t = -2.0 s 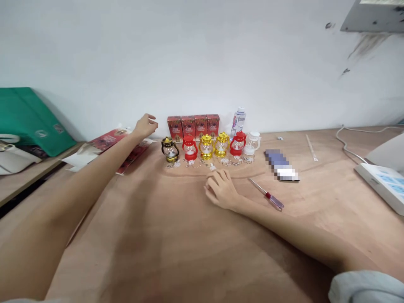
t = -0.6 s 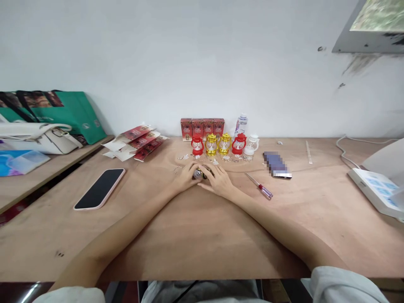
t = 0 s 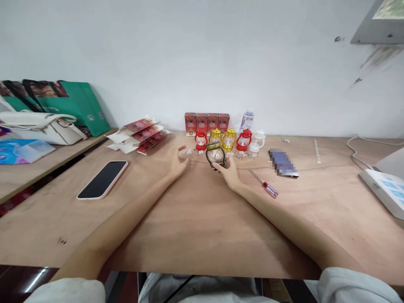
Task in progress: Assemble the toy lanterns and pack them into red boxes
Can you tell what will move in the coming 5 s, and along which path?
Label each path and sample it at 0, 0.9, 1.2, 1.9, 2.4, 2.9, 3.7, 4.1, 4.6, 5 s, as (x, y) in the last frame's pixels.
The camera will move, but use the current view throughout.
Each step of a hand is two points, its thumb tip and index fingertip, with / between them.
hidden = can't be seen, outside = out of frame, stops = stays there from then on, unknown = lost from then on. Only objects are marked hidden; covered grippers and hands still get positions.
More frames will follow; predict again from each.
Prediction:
black and gold toy lantern: (216, 156) (212, 165) (208, 168) (204, 172) (203, 173) (203, 172) (202, 174) (203, 175) (205, 171) (205, 170)
left hand: (188, 157)/(185, 147) (185, 151)/(185, 154) (183, 151)/(185, 153) (195, 174)/(199, 172) (196, 175)/(199, 173) (194, 173)/(197, 170) (193, 173)/(194, 174) (197, 175)/(195, 175) (177, 159)/(177, 158) (186, 155)/(184, 155)
right hand: (214, 164)/(221, 161) (206, 175)/(212, 160) (208, 176)/(209, 164) (209, 177)/(205, 166) (209, 178)/(204, 167) (208, 177)/(205, 165) (208, 179)/(204, 166) (207, 180)/(203, 168) (207, 178)/(207, 165) (206, 177)/(207, 164)

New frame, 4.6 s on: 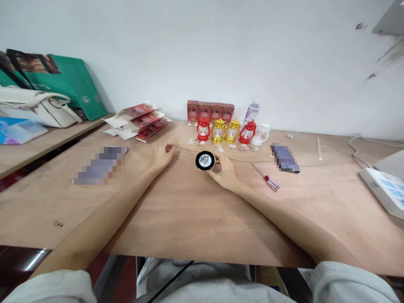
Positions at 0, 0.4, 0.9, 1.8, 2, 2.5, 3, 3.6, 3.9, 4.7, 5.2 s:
black and gold toy lantern: (206, 162) (206, 161) (207, 161) (211, 158) (210, 158) (210, 158) (208, 162) (212, 156) stops
small white battery cover: (191, 141) (191, 141) (191, 141) (191, 141) (191, 141) (191, 141) (191, 141) (191, 141) (191, 141) (189, 148) (206, 139)
left hand: (177, 148)/(177, 148) (186, 144)/(185, 145) (185, 145)/(182, 146) (212, 152)/(209, 156) (211, 151)/(208, 153) (210, 152)/(209, 157) (211, 158)/(210, 152) (197, 136)/(196, 139) (189, 148)/(193, 145) (190, 147)/(188, 149) (211, 139)/(206, 138)
right hand: (208, 168)/(209, 155) (208, 168)/(209, 155) (207, 168)/(209, 155) (207, 166)/(212, 152) (208, 166)/(212, 152) (208, 166)/(212, 152) (207, 169)/(209, 155) (207, 166)/(213, 151) stops

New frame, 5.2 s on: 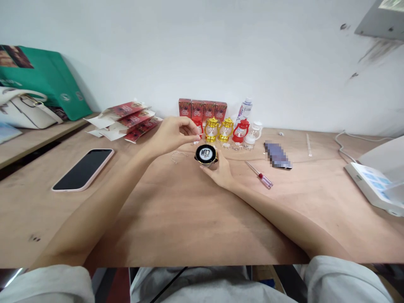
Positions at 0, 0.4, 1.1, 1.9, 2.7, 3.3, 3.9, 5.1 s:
black and gold toy lantern: (206, 155) (208, 154) (210, 154) (210, 154) (206, 159) (205, 166) (211, 159) hidden
small white battery cover: (198, 139) (207, 153) (209, 152) (210, 153) (206, 158) (205, 167) hidden hidden
left hand: (204, 139)/(198, 138) (204, 153)/(204, 156) (207, 153)/(205, 158) (206, 153)/(205, 158) (206, 157)/(203, 156) (202, 166)/(207, 163) (210, 159)/(207, 158) (204, 157)/(207, 158)
right hand: (201, 166)/(208, 150) (202, 165)/(208, 150) (204, 164)/(209, 151) (204, 164)/(209, 149) (202, 168)/(206, 152) (207, 169)/(205, 160) (203, 165)/(210, 152) unknown

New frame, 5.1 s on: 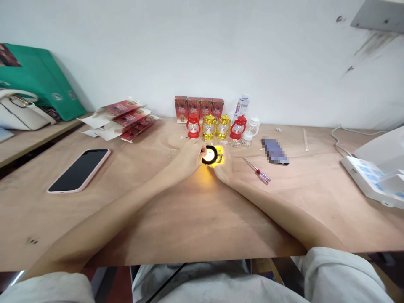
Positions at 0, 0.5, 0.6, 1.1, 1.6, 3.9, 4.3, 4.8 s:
black and gold toy lantern: hidden (209, 151) (207, 151) (211, 147) (210, 147) (201, 152) stops
left hand: (201, 154)/(204, 155) (205, 149)/(204, 148) (200, 136)/(197, 139) (181, 145)/(182, 139) (175, 144)/(174, 140) unknown

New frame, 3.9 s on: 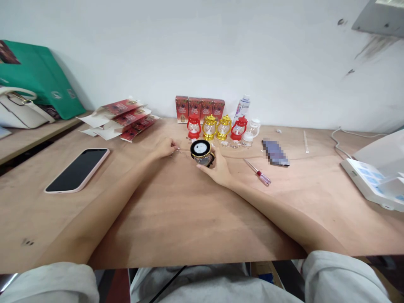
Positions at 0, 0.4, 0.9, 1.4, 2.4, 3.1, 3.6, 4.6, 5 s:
black and gold toy lantern: (202, 153) (201, 154) (201, 153) (201, 153) (201, 153) (200, 155) (199, 156) (197, 160) (197, 159)
right hand: (198, 166)/(205, 148) (198, 166)/(205, 149) (198, 166)/(205, 149) (198, 167)/(204, 150) (197, 166)/(204, 150) (197, 167)/(203, 151) (196, 168)/(202, 152) (196, 170)/(200, 155) (196, 170)/(200, 155)

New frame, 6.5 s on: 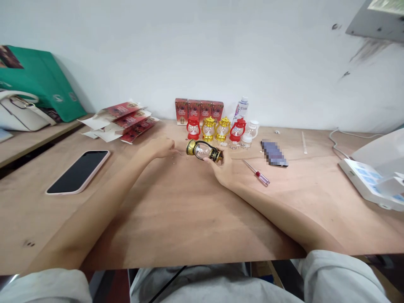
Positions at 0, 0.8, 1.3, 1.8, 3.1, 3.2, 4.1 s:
black and gold toy lantern: (204, 151) (205, 161) (202, 160) (204, 163) (202, 168) (202, 168) (201, 172)
thin wire hanging ring: (175, 157) (177, 157) (181, 131) (190, 145) (188, 147) stops
left hand: (178, 152)/(172, 151) (178, 154)/(176, 157) (176, 128)/(184, 129) (197, 139)/(194, 144) (194, 144)/(191, 149) (195, 144)/(192, 149) (199, 147)/(192, 150)
right hand: (205, 158)/(214, 149) (203, 160)/(208, 155) (195, 169)/(203, 149) (202, 167)/(200, 157) (199, 172)/(197, 161) (201, 171)/(198, 161) (202, 177)/(196, 164)

